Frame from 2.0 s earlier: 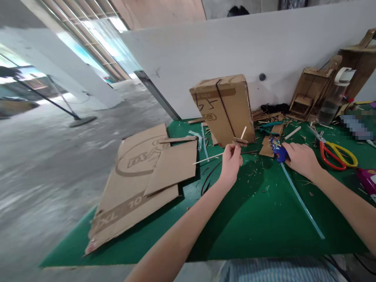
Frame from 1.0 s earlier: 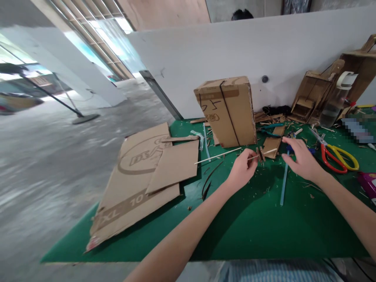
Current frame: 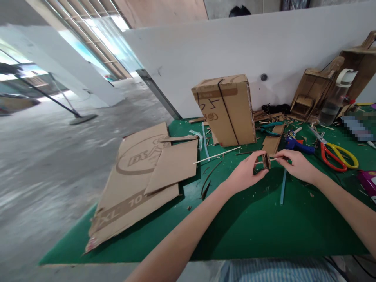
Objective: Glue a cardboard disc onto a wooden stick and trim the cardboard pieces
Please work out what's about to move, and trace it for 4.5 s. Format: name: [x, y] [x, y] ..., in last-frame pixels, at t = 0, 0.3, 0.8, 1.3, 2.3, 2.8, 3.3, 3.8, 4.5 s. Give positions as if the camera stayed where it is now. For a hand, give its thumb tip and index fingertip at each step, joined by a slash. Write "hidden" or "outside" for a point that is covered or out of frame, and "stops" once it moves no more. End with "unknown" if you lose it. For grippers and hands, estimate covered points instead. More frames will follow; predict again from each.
wooden stick with cardboard discs: [266, 161] [267, 161] [266, 162] [266, 162] [265, 161] [267, 160] [266, 159] [268, 153] [268, 154]
left hand: [267, 171]/[267, 154] [266, 171]/[266, 154] [266, 171]/[265, 155] [266, 171]/[266, 155] [266, 172]/[264, 154] [263, 169]/[266, 152] [264, 169]/[262, 147] [253, 154]/[252, 156] [258, 159]/[258, 155]

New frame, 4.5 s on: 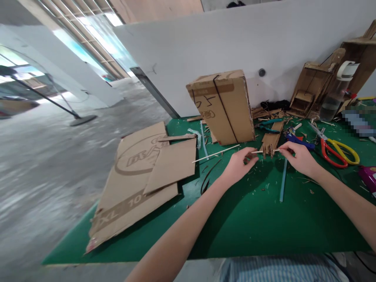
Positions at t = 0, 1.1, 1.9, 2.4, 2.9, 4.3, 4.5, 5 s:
wooden stick with cardboard discs: [267, 151] [254, 139] [252, 136] [254, 138] [254, 139] stops
blue hot glue gun: [293, 139] [293, 139] [278, 160] stops
left hand: [257, 157]/[257, 153] [246, 147]/[247, 142] [250, 149]/[247, 150] [251, 151]/[251, 148] [252, 150]/[252, 151] stops
right hand: [280, 151]/[278, 153] [300, 144]/[300, 132] [274, 163]/[277, 159] [275, 164]/[278, 160] [277, 164]/[279, 161] stops

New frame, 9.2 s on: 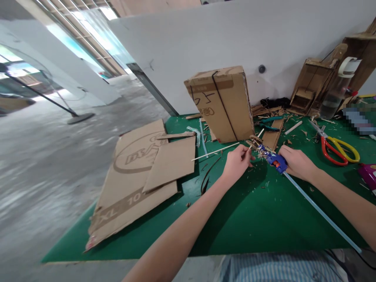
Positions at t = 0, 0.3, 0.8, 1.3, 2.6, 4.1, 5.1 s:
wooden stick with cardboard discs: [256, 141] [257, 142] [255, 140] [254, 140] [253, 139] [253, 140] [249, 133]
blue hot glue gun: [276, 161] [276, 161] [276, 161] [277, 161] [276, 161] [276, 161] [293, 140]
left hand: [252, 150]/[249, 156] [253, 151]/[250, 157] [250, 149]/[248, 155] [249, 149]/[248, 154] [249, 148]/[248, 154] [247, 145]/[250, 153] [245, 142]/[244, 146]
right hand: [279, 163]/[280, 160] [279, 163]/[280, 161] [279, 162]/[280, 160] [278, 162]/[280, 160] [280, 163]/[280, 160] [280, 162]/[281, 161] [300, 143]/[299, 133]

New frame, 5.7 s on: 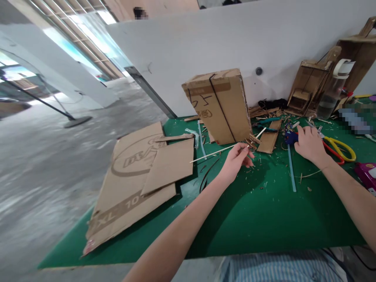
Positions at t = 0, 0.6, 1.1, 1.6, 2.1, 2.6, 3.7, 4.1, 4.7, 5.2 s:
wooden stick with cardboard discs: [253, 141] [258, 148] [264, 155] [264, 157] [264, 158] [263, 160] [255, 150] [252, 148] stops
blue hot glue gun: [292, 137] [293, 138] [293, 138] [293, 138] [293, 138] [293, 138] [292, 139] [294, 136] [274, 160] [271, 161]
left hand: [251, 148]/[248, 150] [251, 153]/[252, 154] [255, 158]/[258, 159] [255, 159]/[257, 161] [256, 162]/[258, 164] [256, 163]/[257, 164] [248, 155]/[248, 160] [247, 155]/[245, 159] [243, 154]/[242, 156] [244, 153]/[243, 155]
right hand: [297, 141]/[299, 127] [277, 152]/[271, 142] [273, 157]/[268, 154] [272, 158]/[265, 155] [271, 160]/[265, 157] [270, 160]/[264, 158] [301, 143]/[296, 132] [303, 139]/[302, 130] [273, 162]/[270, 156] [273, 163]/[268, 157]

